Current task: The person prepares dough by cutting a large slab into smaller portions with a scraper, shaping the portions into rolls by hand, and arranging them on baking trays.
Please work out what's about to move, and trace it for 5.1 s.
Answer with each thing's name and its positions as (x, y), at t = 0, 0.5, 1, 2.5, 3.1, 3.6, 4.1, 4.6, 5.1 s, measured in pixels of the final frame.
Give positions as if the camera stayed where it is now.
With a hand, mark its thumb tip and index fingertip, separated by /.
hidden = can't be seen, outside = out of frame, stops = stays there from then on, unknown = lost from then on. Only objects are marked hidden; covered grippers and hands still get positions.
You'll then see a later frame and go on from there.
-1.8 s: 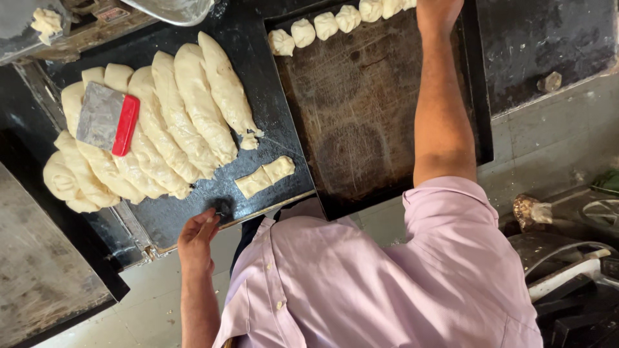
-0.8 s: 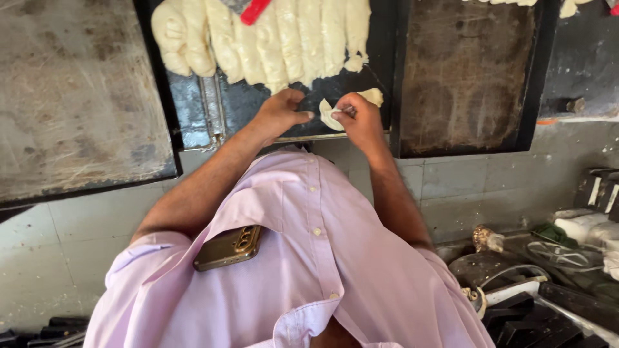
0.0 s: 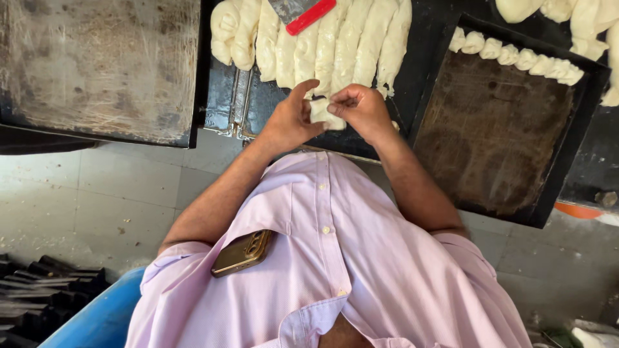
small dough piece: (327, 113) (332, 106) (352, 113) (339, 112) (348, 99) (506, 110) hidden hidden hidden
small dough piece: (400, 131) (400, 131) (400, 131) (400, 131) (400, 131) (400, 131) (400, 131) (400, 131) (387, 108)
left hand: (323, 126)/(316, 88) (328, 116)/(338, 103) (344, 123)/(348, 101) (339, 114)/(339, 102) (336, 114)/(350, 108) (330, 98)/(333, 93) (331, 111)/(334, 106) (344, 101)/(347, 96) (357, 115)/(358, 121)
right hand: (326, 108)/(331, 101) (333, 110)/(341, 98) (345, 115)/(351, 110) (347, 110)/(354, 104) (346, 110)/(354, 95) (505, 116)/(528, 109) outside (434, 116)/(433, 110) (387, 121)/(389, 121)

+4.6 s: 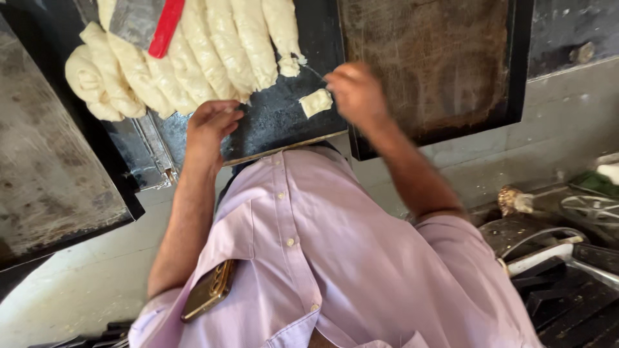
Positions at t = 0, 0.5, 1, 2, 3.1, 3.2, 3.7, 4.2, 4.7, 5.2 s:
small dough piece: (315, 102) (274, 103) (182, 131) (220, 127) (243, 112) (247, 118) (246, 105) outside outside outside
left hand: (228, 112)/(232, 104) (248, 121)/(256, 124) (177, 149)/(163, 132) (200, 164)/(195, 145) (213, 140)/(206, 116) (224, 138)/(225, 123) (217, 136)/(229, 128) (191, 140)/(190, 134) (178, 150)/(178, 143) (128, 212)/(128, 205)
right hand: (334, 84)/(329, 79) (271, 124)/(269, 125) (269, 95)/(266, 91) (235, 146)/(227, 139) (230, 123)/(229, 112) (227, 132)/(225, 126) (233, 136)/(225, 115) outside (225, 120)/(215, 94) (69, 89)/(42, 62)

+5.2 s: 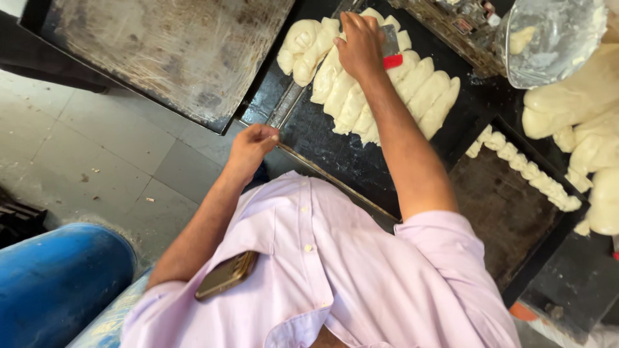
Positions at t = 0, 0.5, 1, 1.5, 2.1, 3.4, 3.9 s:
metal dough scraper with red handle: (389, 46) (389, 46) (389, 46) (389, 46) (389, 46) hidden (419, 190)
long dough strip: (315, 52) (326, 67) (418, 185) (391, 178) (403, 184) (403, 175) hidden
left hand: (276, 138)/(277, 133) (291, 115)/(285, 104) (388, 188)/(395, 174) (374, 174)/(377, 163) (367, 171)/(371, 163) (360, 156)/(359, 149) (374, 158)/(375, 152)
right hand: (336, 41)/(344, 17) (323, 68)/(341, 53) (462, 198)/(474, 190) (407, 204)/(407, 192) (388, 199)/(388, 179) unknown

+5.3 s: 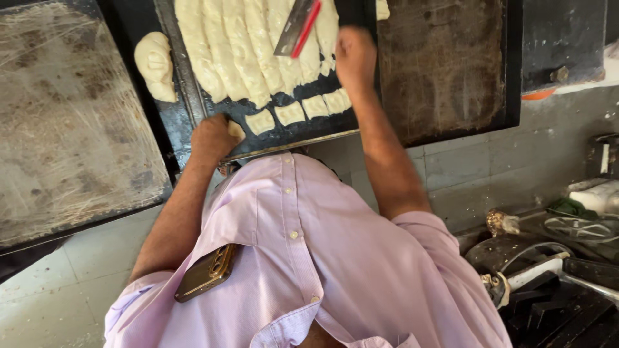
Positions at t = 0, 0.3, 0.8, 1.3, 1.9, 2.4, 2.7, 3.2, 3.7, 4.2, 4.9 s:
metal dough scraper with red handle: (299, 27) (273, 24) stops
small dough piece: (235, 131) (256, 113) (277, 111) (289, 109) (299, 108) (290, 107) (292, 96) (334, 59) (381, 2) stops
small dough piece: (259, 122) (259, 122) (259, 122) (259, 122) (259, 122) (259, 122) (259, 122) (259, 122) (256, 126) (266, 42) (252, 61)
left hand: (237, 135)/(224, 124) (257, 120)/(248, 109) (276, 118)/(272, 102) (286, 110)/(284, 98) (291, 110)/(291, 96) (299, 118)/(291, 98) (290, 102)/(298, 89) (278, 88)/(281, 81) (256, 127)/(244, 125) (266, 48)/(260, 31) (255, 63)/(252, 50)
right hand: (337, 40)/(342, 31) (333, 79)/(337, 62) (325, 81)/(323, 74) (307, 114)/(303, 99) (303, 125)/(299, 113) (299, 106)/(297, 99) (307, 117)/(309, 102) (339, 66)/(350, 44) outside (319, 54)/(318, 49) (314, 68)/(307, 56)

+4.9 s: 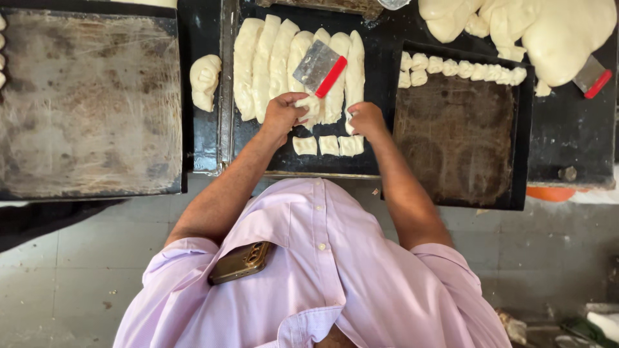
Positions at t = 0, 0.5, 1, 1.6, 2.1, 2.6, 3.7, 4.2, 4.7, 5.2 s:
small dough piece: (308, 106) (313, 116) (309, 124) (307, 115) (315, 122) (325, 124) (437, 85) stops
small dough piece: (305, 146) (305, 146) (305, 146) (305, 146) (305, 146) (305, 146) (312, 118) (305, 119) (310, 117) (315, 120)
left hand: (308, 109)/(308, 98) (308, 113)/(310, 105) (312, 124)/(312, 113) (311, 116)/(312, 107) (317, 119)/(309, 110) (317, 122)/(324, 112) (311, 114)/(312, 107) (306, 119)/(304, 109) (312, 119)/(310, 109) (319, 123)/(321, 113)
right hand: (354, 122)/(350, 111) (331, 115)/(326, 103) (320, 117)/(322, 111) (319, 105)/(316, 100) (323, 117)/(326, 109) (331, 130)/(336, 109) (359, 116)/(362, 106) (364, 113)/(364, 113) (339, 131)/(331, 123) (324, 130)/(327, 121)

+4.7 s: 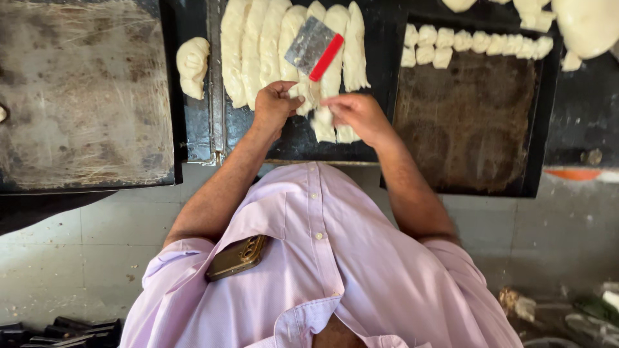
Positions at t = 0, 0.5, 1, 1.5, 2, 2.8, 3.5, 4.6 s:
small dough piece: (303, 97) (303, 100) (305, 94) (308, 87) (315, 65) (331, 49) (511, 50) (457, 59)
small dough piece: (325, 133) (325, 133) (325, 133) (325, 133) (325, 133) (325, 133) (325, 133) (316, 105)
left hand: (304, 99)/(302, 88) (311, 103)/(313, 92) (315, 100)/(312, 80) (312, 88)/(306, 95) (316, 79)/(313, 45) (320, 56)/(327, 46) (327, 118)/(322, 108) (311, 105)/(313, 92)
right hand: (332, 111)/(324, 103) (315, 111)/(317, 101) (320, 97)/(317, 88) (343, 134)/(345, 125) (326, 58)/(332, 62) (330, 62)/(331, 50) (507, 53)/(511, 54) (336, 106)/(335, 99)

